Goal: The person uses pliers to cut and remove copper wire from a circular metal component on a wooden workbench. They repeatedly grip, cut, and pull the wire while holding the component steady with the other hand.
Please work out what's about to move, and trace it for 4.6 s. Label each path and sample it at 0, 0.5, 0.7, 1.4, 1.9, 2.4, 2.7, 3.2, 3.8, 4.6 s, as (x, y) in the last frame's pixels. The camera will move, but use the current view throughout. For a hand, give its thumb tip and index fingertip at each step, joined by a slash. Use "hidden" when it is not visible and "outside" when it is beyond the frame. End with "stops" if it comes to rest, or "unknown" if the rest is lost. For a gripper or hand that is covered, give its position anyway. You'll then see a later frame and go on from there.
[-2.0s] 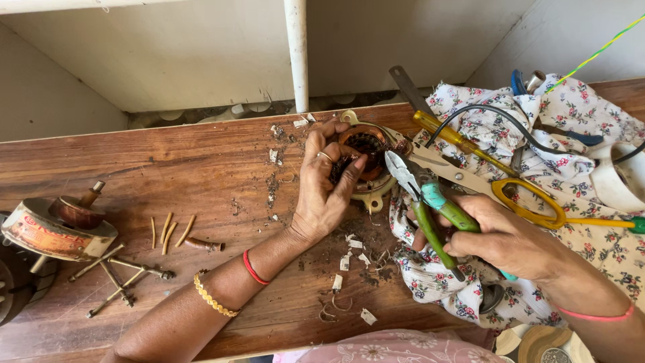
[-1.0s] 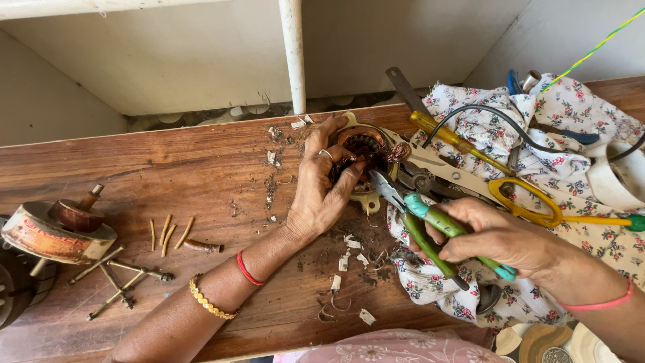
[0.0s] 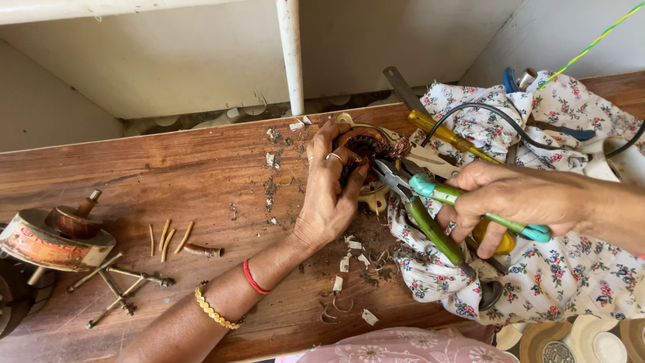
green-handled pliers: (420, 198) (412, 193) (419, 206) (417, 227) (422, 212) (423, 205) (425, 205) (424, 196) (420, 202) (419, 207)
left hand: (361, 169)/(362, 146) (364, 173)/(363, 156) (363, 176)/(367, 157) (365, 173)/(365, 152) (366, 176)/(362, 155) (364, 177)/(362, 159) (365, 175)/(362, 161) (366, 177)/(364, 155) (366, 180)/(367, 150) (359, 172)/(355, 157)
right hand: (460, 218)/(456, 211) (448, 217)/(457, 221) (455, 224)/(450, 232) (434, 262)/(425, 257) (457, 260)/(455, 249) (458, 240)/(431, 232) (466, 241)/(441, 235) (468, 224)/(451, 217) (444, 232)/(422, 208) (427, 228)/(422, 240)

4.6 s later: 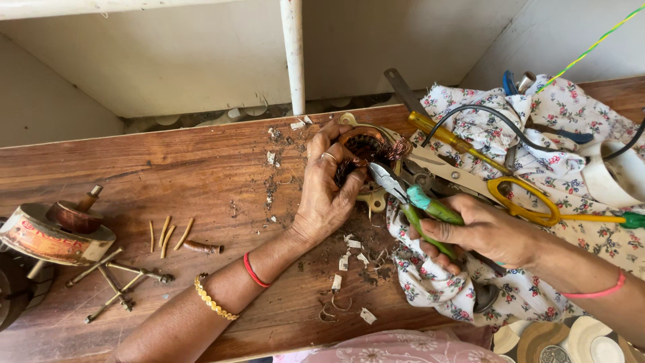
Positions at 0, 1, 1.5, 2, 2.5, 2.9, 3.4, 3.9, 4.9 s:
green-handled pliers: (418, 207) (468, 235) stops
left hand: (358, 173)/(355, 158) (358, 173)/(358, 162) (356, 166)/(347, 162) (351, 167)/(349, 166) (353, 186)/(341, 143) (350, 175)/(348, 160) (352, 177)/(346, 166) (349, 184)/(349, 158) (360, 195)/(361, 159)
right hand: (426, 229)/(421, 241) (373, 174)/(368, 148) (379, 165)/(383, 161) (386, 161)/(385, 159) (383, 165)/(369, 154) (372, 179)/(362, 160) (383, 166)/(372, 140) (384, 178)/(371, 157) (365, 183)/(366, 162)

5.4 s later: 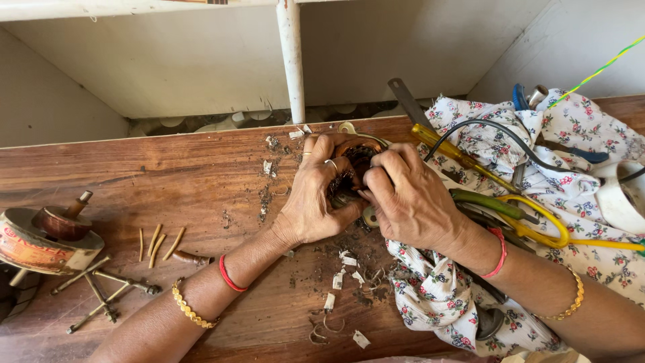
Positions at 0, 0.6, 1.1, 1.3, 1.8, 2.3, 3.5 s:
green-handled pliers: (468, 263) (468, 263) (468, 263) (468, 263) (468, 263) (468, 263) (453, 215)
right hand: (369, 195)/(373, 177) (373, 185)/(377, 174) (381, 192)/(379, 132) (381, 191)/(376, 132) (375, 190)/(377, 135) (377, 195)/(376, 131) (465, 260)/(472, 209)

